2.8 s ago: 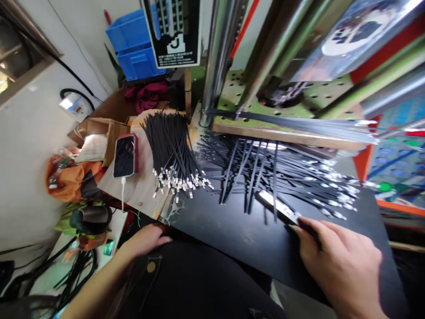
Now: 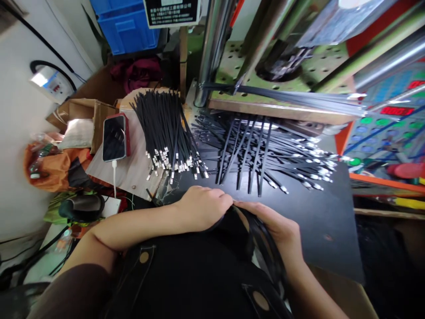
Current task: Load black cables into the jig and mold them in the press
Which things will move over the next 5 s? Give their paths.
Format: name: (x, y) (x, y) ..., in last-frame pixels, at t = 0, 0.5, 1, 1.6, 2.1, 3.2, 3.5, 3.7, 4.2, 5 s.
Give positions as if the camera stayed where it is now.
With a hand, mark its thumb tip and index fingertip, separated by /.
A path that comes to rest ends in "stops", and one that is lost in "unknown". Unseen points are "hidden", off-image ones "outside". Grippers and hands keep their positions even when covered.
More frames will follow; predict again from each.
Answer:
slotted metal jig bar: (223, 202) (226, 205) (232, 207) (226, 202) (223, 202) (226, 202) (225, 201) (225, 201) (241, 200) (241, 200)
slotted metal jig bar: hidden hidden hidden hidden (254, 100) (254, 100) (254, 100) (254, 100) (254, 100) (278, 94)
bunch of black cables: (264, 248) (258, 244) (283, 254) (268, 249) (260, 248) (262, 251) (262, 250) (262, 251) (267, 248) (228, 215)
left hand: (223, 205)/(222, 206) (214, 201)/(218, 206) (212, 201)/(229, 200) (201, 195)/(208, 201) (205, 200)/(212, 200) (207, 199)/(213, 195) (208, 199)/(213, 197) (209, 200)/(213, 197) (280, 202)/(284, 185) unknown
right hand: (243, 215)/(232, 206) (245, 217)/(232, 210) (262, 215)/(256, 207) (248, 212)/(241, 207) (246, 216)/(233, 208) (256, 215)/(248, 202) (256, 218)/(243, 201) (249, 214)/(235, 204) (320, 165)/(295, 152) unknown

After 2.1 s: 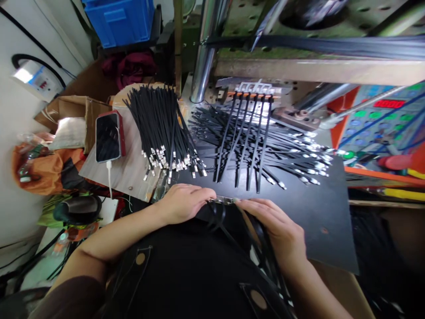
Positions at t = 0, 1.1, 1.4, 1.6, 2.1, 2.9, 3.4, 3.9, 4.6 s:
slotted metal jig bar: (223, 201) (226, 200) (225, 199) (225, 200) (241, 199) stops
slotted metal jig bar: (251, 96) (251, 96) (251, 96) (251, 96) (251, 96) (279, 88) (308, 80) (291, 91) (285, 197)
bunch of black cables: (244, 142) (244, 142) (244, 142) (244, 142) (244, 142) (244, 142) (244, 142) (291, 139) (261, 148)
bunch of black cables: (259, 244) (261, 247) (261, 246) (261, 247) (267, 245) (227, 212) stops
left hand: (204, 199)/(211, 198) (207, 198)/(213, 193) (207, 198)/(212, 195) (208, 199)/(213, 196) (284, 201)/(286, 183) unknown
right hand: (246, 214)/(234, 206) (257, 213)/(249, 200) (257, 216)/(243, 199) (249, 212)/(235, 202) (323, 161)/(297, 148) unknown

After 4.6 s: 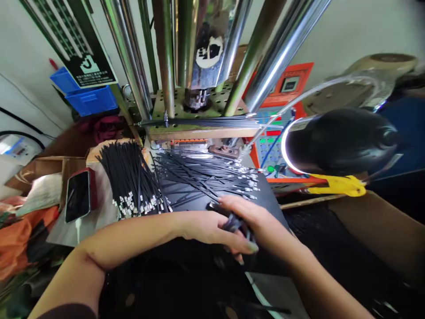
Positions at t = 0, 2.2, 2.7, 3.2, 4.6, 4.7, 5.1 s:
slotted metal jig bar: (229, 220) (247, 225) (247, 225) (247, 225) (247, 225) (208, 233) (203, 233)
bunch of black cables: hidden hidden hidden hidden hidden (232, 268) (219, 267)
left hand: (251, 237)/(242, 248) (142, 273)/(157, 273) unknown
right hand: (237, 214)/(223, 201) (258, 281)/(254, 275) (252, 267)/(246, 257) (248, 280)/(241, 278) unknown

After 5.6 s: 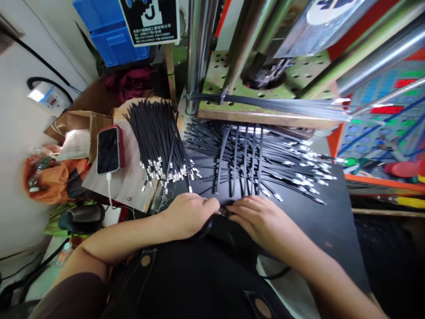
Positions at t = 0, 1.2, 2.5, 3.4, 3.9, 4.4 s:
slotted metal jig bar: (224, 212) hidden (209, 207) (209, 209) (222, 212) (222, 212)
bunch of black cables: (256, 257) hidden (249, 244) (240, 237) (232, 238) (232, 238)

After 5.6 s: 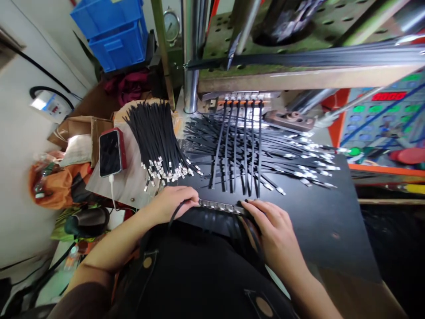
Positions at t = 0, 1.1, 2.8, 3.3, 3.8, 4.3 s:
slotted metal jig bar: (240, 103) (252, 100) hidden (311, 199) stops
bunch of black cables: (238, 148) (236, 158) (248, 155) hidden hidden hidden
bunch of black cables: (226, 232) (235, 231) (224, 221) (234, 153) (233, 157) (231, 160)
right hand: (246, 217)/(240, 203) (284, 92)/(276, 91) (263, 208)/(248, 199) (261, 89)/(260, 85) (254, 109)/(248, 107) (252, 108)/(245, 104)

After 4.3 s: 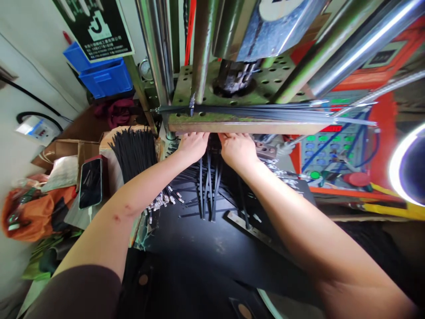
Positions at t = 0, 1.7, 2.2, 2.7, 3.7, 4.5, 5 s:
slotted metal jig bar: (252, 230) (252, 230) (252, 230) (246, 241) (184, 261) stops
bunch of black cables: hidden hidden hidden hidden (162, 179) (201, 242) (241, 306)
left hand: (204, 139)/(207, 134) (155, 245)/(162, 240) (151, 253)/(148, 258) (147, 228)/(150, 231) (157, 203)/(165, 196) (108, 249)/(120, 238) (127, 203)/(138, 199)
right hand: (223, 139)/(218, 134) (264, 277)/(258, 259) unknown

